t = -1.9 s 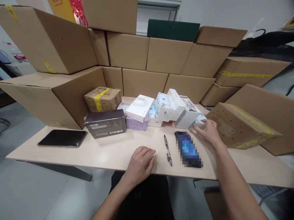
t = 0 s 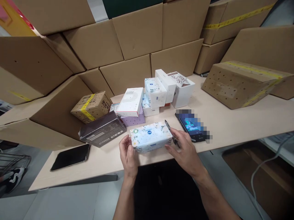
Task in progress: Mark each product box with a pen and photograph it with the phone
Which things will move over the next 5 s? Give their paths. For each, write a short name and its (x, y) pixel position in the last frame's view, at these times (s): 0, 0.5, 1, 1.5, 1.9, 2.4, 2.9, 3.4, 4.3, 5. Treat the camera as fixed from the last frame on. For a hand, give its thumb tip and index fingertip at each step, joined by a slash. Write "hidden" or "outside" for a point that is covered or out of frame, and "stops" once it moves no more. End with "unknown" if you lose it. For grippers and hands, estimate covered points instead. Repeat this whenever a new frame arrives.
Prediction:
floral Manhua tissue pack: (151, 137) (149, 136) (151, 140) (150, 140) (150, 138) (148, 140) (147, 139) (148, 139) (149, 135) (136, 141)
black and clear pen: (172, 133) (172, 133) (171, 133) (183, 134) (188, 136) (172, 129) (167, 128) (164, 127) (169, 127) (168, 134)
left hand: (130, 145)/(128, 136) (134, 149)/(126, 138) (134, 150)/(134, 140) (161, 155)/(163, 147) (164, 148)/(161, 138) (163, 148)/(162, 139) (163, 148)/(161, 138) (163, 148)/(160, 139) (160, 140)/(159, 133) (162, 153)/(167, 148)
right hand: (165, 146)/(169, 129) (171, 146)/(167, 132) (173, 139)/(170, 130) (187, 135)/(180, 131) (190, 131)/(183, 132) (161, 127)/(159, 128) (160, 126)/(159, 131) (159, 126)/(158, 131) (174, 131)/(165, 124) (186, 132)/(198, 121)

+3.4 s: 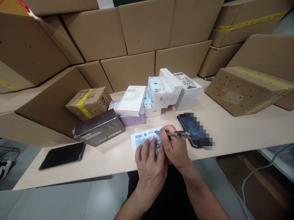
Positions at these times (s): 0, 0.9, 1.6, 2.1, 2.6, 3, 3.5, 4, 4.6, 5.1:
floral Manhua tissue pack: (150, 144) (151, 139) (138, 146) stops
black and clear pen: (175, 134) (176, 133) (180, 144) stops
rugged black smartphone: (195, 130) (195, 130) (193, 131) (175, 146) (166, 152) (163, 151) (161, 151) (160, 151) (171, 147) (191, 132)
left hand: (164, 153)/(162, 143) (161, 144)/(161, 136) (162, 158)/(168, 153) (160, 163)/(157, 148) (156, 160)/(149, 143) (153, 160)/(146, 141) (150, 159)/(143, 142) (150, 160)/(142, 142) (138, 158)/(131, 145) (131, 145)/(130, 155)
right hand: (163, 129)/(161, 134) (175, 134)/(167, 126) (188, 136)/(201, 125) (173, 160)/(191, 143) (165, 164)/(182, 147) (163, 163)/(179, 147) (160, 163)/(175, 146) (159, 162)/(174, 146) (166, 158)/(184, 143) (186, 139)/(201, 127)

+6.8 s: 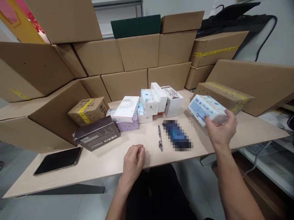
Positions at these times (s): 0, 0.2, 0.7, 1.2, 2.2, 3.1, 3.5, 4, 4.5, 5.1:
floral Manhua tissue pack: (192, 113) (199, 110) (198, 108) stops
white Su-per Meal box: (173, 101) (173, 101) (170, 100) (161, 113) (136, 151) (136, 149) (139, 146) (131, 156) (133, 145) (134, 150)
left hand: (143, 150)/(144, 149) (143, 151)/(144, 149) (144, 152)/(146, 152) (140, 151)/(142, 149) (115, 155)/(113, 144) (122, 168)/(113, 146) (125, 162)/(116, 144) (97, 165)/(96, 150) (112, 161)/(112, 149) (113, 157)/(111, 145)

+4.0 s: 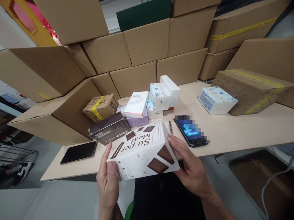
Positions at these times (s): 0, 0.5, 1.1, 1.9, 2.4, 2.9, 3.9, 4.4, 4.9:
rugged black smartphone: (191, 130) (191, 130) (191, 130) (187, 130) (190, 134) (156, 140) (155, 140) (155, 140) (157, 142)
white Su-per Meal box: (143, 152) (145, 141) (145, 146) (152, 140) (152, 138) (137, 135) stops
left hand: (111, 159)/(109, 144) (125, 155)/(124, 143) (125, 151)/(123, 140) (131, 141)/(129, 135) (147, 148)/(150, 142) (143, 148)/(145, 139) (145, 148)/(145, 135) stops
right hand: (171, 161)/(170, 141) (166, 150)/(167, 134) (168, 146)/(165, 133) (183, 138)/(195, 125) (186, 141)/(200, 127) (159, 151)/(167, 134) (158, 151)/(165, 135) (157, 151)/(167, 134) (160, 151)/(171, 133)

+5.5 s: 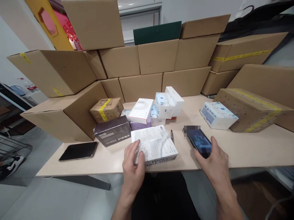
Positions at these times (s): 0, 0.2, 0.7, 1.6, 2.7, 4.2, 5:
black and clear pen: (172, 137) (172, 137) (172, 137) (172, 137) (172, 137) (173, 142) (179, 139)
white Su-per Meal box: (154, 145) (153, 146) (152, 147) hidden (200, 107) stops
slim white power bank box: (175, 99) (175, 99) (175, 99) (175, 99) (174, 97) (147, 147) (152, 147)
left hand: (141, 152)/(139, 140) (130, 149)/(126, 139) (135, 150)/(138, 147) (153, 154)/(153, 143) (154, 154)/(156, 148) (129, 148)/(128, 143) (132, 159)/(135, 145)
right hand: (194, 147)/(211, 136) (193, 147)/(209, 137) (173, 149)/(167, 142) unknown

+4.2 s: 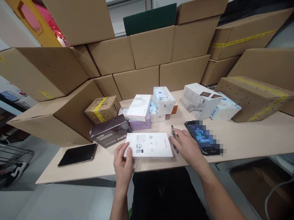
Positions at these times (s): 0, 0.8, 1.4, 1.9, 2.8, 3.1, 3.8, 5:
black and clear pen: (175, 139) (180, 137) (223, 143) (188, 140) (173, 134) (172, 135) (174, 134) (178, 140)
slim white power bank box: (148, 146) (153, 145) (150, 147) (156, 149) (150, 149) (150, 149) (151, 149) (153, 147)
left hand: (129, 149)/(128, 143) (133, 159)/(135, 144) (132, 151)/(128, 140) (138, 143)/(137, 137) (165, 153)/(167, 148) stops
right hand: (174, 136)/(172, 130) (182, 142)/(177, 137) (216, 139)/(214, 139) (186, 136)/(178, 135) (163, 134)/(161, 137) (163, 134)/(161, 138) (165, 134)/(162, 136) (196, 142)/(209, 132)

